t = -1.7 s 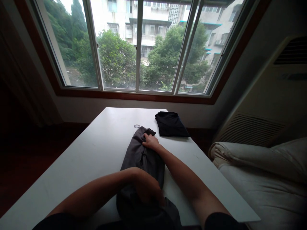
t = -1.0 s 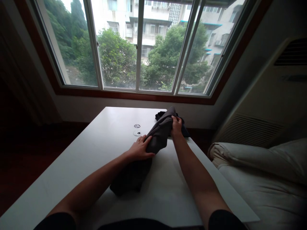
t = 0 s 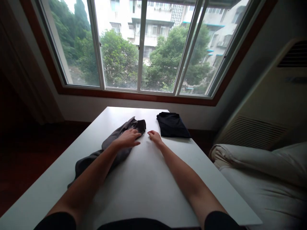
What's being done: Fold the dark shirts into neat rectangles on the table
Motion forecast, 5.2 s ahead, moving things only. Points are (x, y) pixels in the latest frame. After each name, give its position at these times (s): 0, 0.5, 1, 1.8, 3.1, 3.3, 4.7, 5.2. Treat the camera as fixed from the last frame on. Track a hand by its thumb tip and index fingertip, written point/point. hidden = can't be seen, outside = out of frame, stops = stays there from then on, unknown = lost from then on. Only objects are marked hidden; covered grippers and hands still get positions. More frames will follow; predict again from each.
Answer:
gray shirt: (111, 146) (107, 142) (92, 139) (89, 137) stops
black shirt: (172, 125) (172, 125) (172, 125) (174, 123) (147, 162) (145, 170) (112, 159) (85, 160)
left hand: (140, 143)/(142, 135) (133, 132)/(130, 129) (113, 129)/(111, 127) (126, 133)/(127, 132) (137, 199)/(146, 203) (151, 164)/(155, 156) (101, 177)/(99, 181) (106, 157)/(110, 155)
right hand: (149, 133)/(148, 133) (148, 136)/(146, 137) (165, 128)/(165, 127) (171, 119)/(170, 120) (166, 130)/(166, 129) (163, 130)/(164, 129) (135, 128)/(136, 127) (134, 124)/(133, 124)

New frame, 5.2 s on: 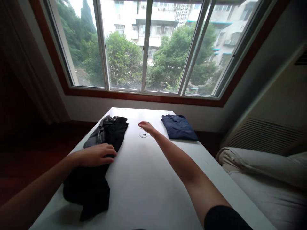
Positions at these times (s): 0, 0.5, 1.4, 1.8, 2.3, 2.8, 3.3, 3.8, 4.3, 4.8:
black shirt: (96, 167) (115, 155) stops
navy blue shirt: (178, 127) (178, 127) (180, 126) (181, 127) (148, 157) (149, 156) (148, 157) (137, 163) (148, 166) (149, 181)
right hand: (140, 125)/(139, 125) (171, 131)/(175, 128) (173, 131)/(172, 132) (170, 128)/(170, 129) (138, 150)/(137, 151) (159, 134)/(158, 135) (150, 142)/(151, 141) (156, 185)/(142, 186) (146, 140)/(149, 137) (142, 153)/(141, 148)

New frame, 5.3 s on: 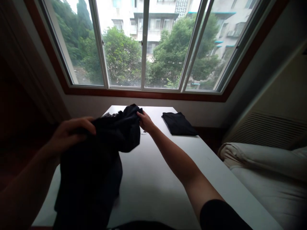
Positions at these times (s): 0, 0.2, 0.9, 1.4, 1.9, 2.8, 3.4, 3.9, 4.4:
navy blue shirt: (101, 150) (96, 155) (107, 148) stops
black shirt: (179, 124) (179, 124) (179, 124) (179, 121) (155, 136) (162, 167) (142, 163) (91, 157) (102, 151)
right hand: (136, 112)/(136, 112) (129, 113)/(129, 113) (168, 126)/(172, 124) (178, 120)/(177, 118) (157, 154)/(153, 155) (158, 128)/(163, 126) (152, 130)/(153, 129) (146, 120)/(145, 120) (174, 129)/(174, 129)

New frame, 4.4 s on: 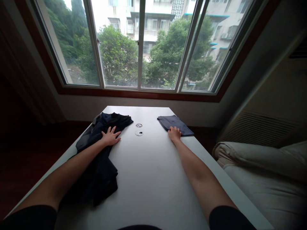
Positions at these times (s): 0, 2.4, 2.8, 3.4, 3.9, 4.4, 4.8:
blue-gray polo shirt: (176, 125) (146, 176) (129, 182) (121, 179) (86, 150) stops
left hand: (121, 138)/(121, 132) outside outside unknown
right hand: (170, 130)/(170, 130) (145, 146)/(149, 139) (111, 170)/(115, 155) (143, 135)/(146, 135) (131, 112)/(132, 113) (143, 142)/(140, 141) (144, 144)/(142, 141)

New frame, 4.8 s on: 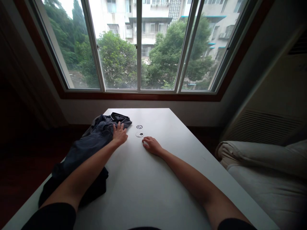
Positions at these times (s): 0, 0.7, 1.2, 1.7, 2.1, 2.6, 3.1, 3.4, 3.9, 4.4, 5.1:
left hand: (127, 134)/(127, 129) (135, 143)/(138, 140) (136, 143)/(138, 139) (136, 144)/(138, 140) (136, 148)/(139, 143) (136, 148)/(138, 144) (138, 148)/(138, 141) (139, 150)/(139, 141) (139, 151)/(140, 143) unknown
right hand: (144, 144)/(142, 142) (149, 141)/(147, 139) (149, 142)/(147, 139) (149, 142)/(147, 139) (150, 145)/(148, 141) (150, 146)/(148, 142) (145, 148)/(144, 142) (143, 152)/(142, 142) stops

